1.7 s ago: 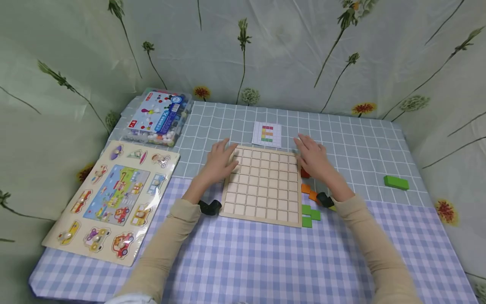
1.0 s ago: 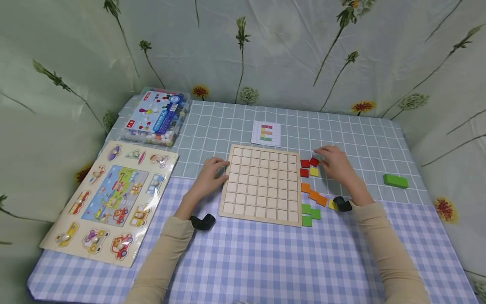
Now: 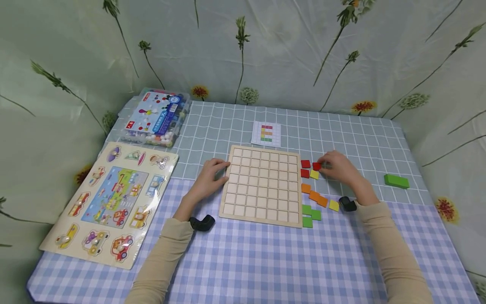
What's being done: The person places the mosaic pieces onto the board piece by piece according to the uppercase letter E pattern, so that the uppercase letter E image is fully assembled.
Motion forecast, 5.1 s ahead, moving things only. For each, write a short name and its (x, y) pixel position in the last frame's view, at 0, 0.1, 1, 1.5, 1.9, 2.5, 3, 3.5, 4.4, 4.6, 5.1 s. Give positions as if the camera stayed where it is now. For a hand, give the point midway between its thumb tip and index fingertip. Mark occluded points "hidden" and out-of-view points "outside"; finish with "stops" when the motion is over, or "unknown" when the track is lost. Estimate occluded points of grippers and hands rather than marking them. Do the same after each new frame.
red square tile: (317, 166) (318, 166) (285, 162) (266, 163) (260, 163) (255, 162) stops
right hand: (318, 167) (319, 167) (286, 164) (266, 164) (259, 164) (253, 164) (269, 158) (294, 159) (304, 161) stops

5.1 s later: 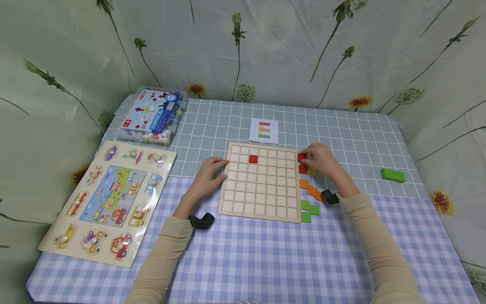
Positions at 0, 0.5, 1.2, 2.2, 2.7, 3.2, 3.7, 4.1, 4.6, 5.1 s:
red square tile: (301, 157) (286, 157) (267, 160) (262, 159) stops
red square tile: (303, 169) (303, 169) (303, 169) (303, 169) (303, 169) (303, 169) (303, 169) (302, 170) (304, 168) (294, 163)
right hand: (300, 158) (283, 158) (265, 161) (261, 160) (278, 158) (295, 161) (301, 164) (300, 167) (301, 169) (290, 164)

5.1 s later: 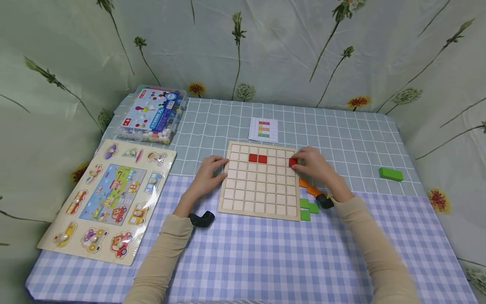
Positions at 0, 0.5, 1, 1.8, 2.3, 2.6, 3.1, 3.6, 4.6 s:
red square tile: (293, 162) (278, 159) (272, 159) stops
yellow square tile: hidden hidden hidden hidden hidden hidden (310, 169) (311, 168) (283, 166)
right hand: (290, 163) (275, 161) (269, 161) (275, 159) (295, 161) (304, 162) (309, 165) (309, 169) (278, 168)

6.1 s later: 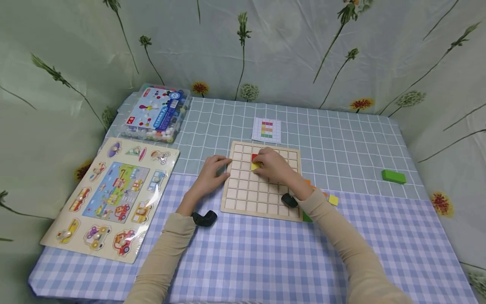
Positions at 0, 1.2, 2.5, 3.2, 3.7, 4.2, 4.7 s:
orange square tile: hidden hidden (305, 182) (288, 177) (269, 176) (261, 176) (255, 176)
right hand: (251, 168) (284, 168) (304, 183) (284, 179) (265, 178) (257, 178) (251, 177)

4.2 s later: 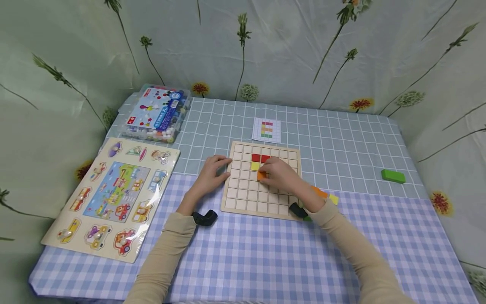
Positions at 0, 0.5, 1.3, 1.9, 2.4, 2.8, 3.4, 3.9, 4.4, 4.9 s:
orange square tile: (315, 189) (315, 189) (315, 189) (315, 189) (314, 189) (314, 189) (314, 187) (297, 183) (277, 177) (269, 177)
right hand: (257, 177) (251, 177) (266, 174) (296, 178) (309, 183) (311, 190) (309, 188) (292, 183) (272, 178) (264, 178)

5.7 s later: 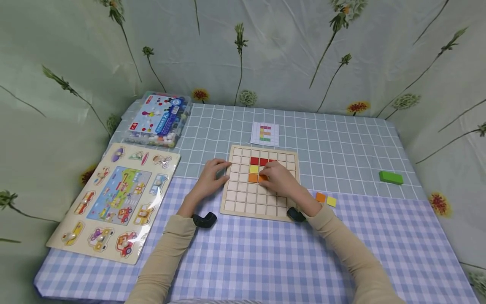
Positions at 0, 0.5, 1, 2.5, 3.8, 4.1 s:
orange square tile: (320, 198) (320, 198) hidden (307, 190) (275, 182) (271, 180)
right hand: (258, 181) (272, 182) (304, 185) (307, 192) (274, 184) (270, 183)

